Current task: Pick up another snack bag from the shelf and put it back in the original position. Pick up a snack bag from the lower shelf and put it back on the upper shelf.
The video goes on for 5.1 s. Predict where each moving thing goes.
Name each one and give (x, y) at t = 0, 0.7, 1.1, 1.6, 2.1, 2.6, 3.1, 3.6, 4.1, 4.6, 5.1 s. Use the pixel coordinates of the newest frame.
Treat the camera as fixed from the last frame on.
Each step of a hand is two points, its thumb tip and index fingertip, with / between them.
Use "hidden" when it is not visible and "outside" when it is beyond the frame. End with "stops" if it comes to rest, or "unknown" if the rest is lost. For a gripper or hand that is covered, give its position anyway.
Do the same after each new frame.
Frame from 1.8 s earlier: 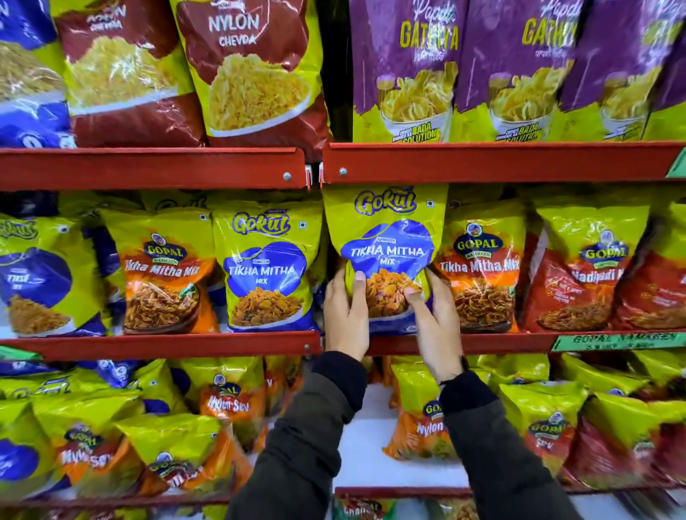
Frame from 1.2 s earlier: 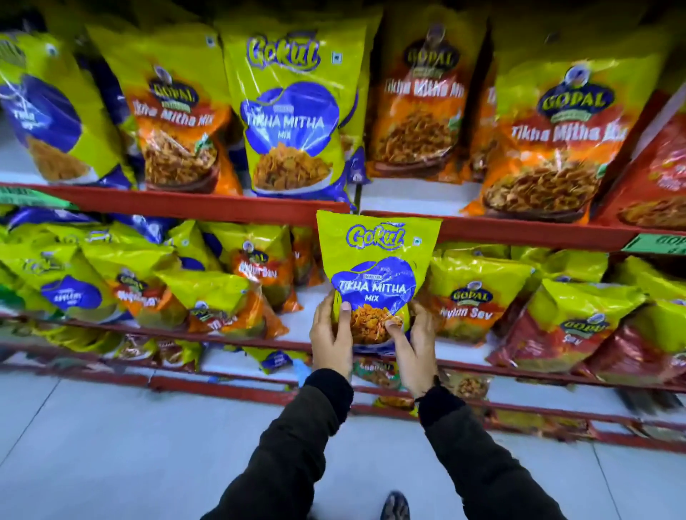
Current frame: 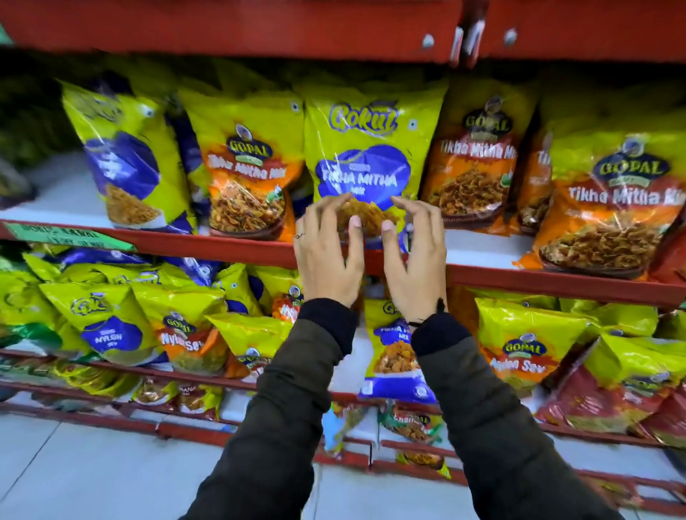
yellow and blue Gokul Tikha Mitha Mix bag: (397, 352) (397, 352) (397, 352) (397, 352) (397, 352) (397, 352) (397, 352) (397, 352) (397, 352) (400, 347) (376, 328)
yellow and orange Gopal Tikha Mitha Mix bag: (247, 166) (248, 174) (226, 167) (377, 238) (433, 256) (444, 253) (496, 180) (491, 180) stops
left hand: (351, 217)/(348, 197) (201, 136)/(210, 149) (153, 114)/(156, 132) (317, 180)/(329, 189) (379, 198)/(378, 199) (397, 194)/(400, 202) (454, 124)/(453, 132) (466, 175)/(447, 148) (413, 272)/(418, 266) (385, 332)/(377, 329) (343, 331)/(330, 312)
right hand: (393, 220)/(396, 200) (264, 158)/(285, 157) (279, 137)/(280, 168) (452, 185)/(428, 201) (511, 216)/(499, 221) (522, 211)/(514, 216) (581, 135)/(573, 152) (568, 165)/(587, 146) (463, 276)/(457, 273) (420, 338)/(424, 341) (406, 334)/(405, 326)

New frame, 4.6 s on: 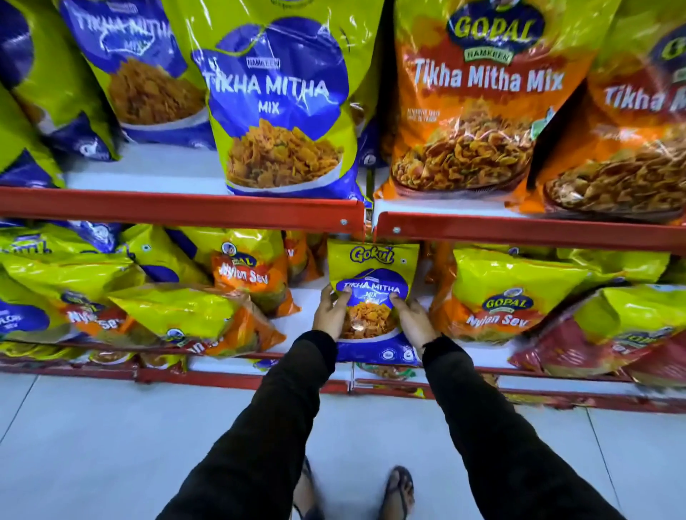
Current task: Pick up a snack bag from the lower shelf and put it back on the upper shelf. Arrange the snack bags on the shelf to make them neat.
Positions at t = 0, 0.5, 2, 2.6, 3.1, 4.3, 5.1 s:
yellow and blue Gokul Tikha Mitha Mix bag: (371, 300) (327, 306) (110, 81) (100, 77) stops
yellow and orange Gopal Tikha Mitha Mix bag: (485, 80) (485, 80) (485, 80) (485, 80) (485, 80) (484, 86) (490, 98)
left hand: (350, 291)/(342, 285) (276, 320)/(261, 292) outside (172, 19)/(178, 84) (176, 25)/(192, 62) (410, 55)/(395, 71) (426, 83)/(396, 81)
right hand: (390, 295)/(396, 295) (360, 318)/(361, 304) (152, 1)/(161, 59) (333, 21)/outside (378, 14)/(372, 42) (587, 43)/(571, 75) (604, 73)/(600, 69)

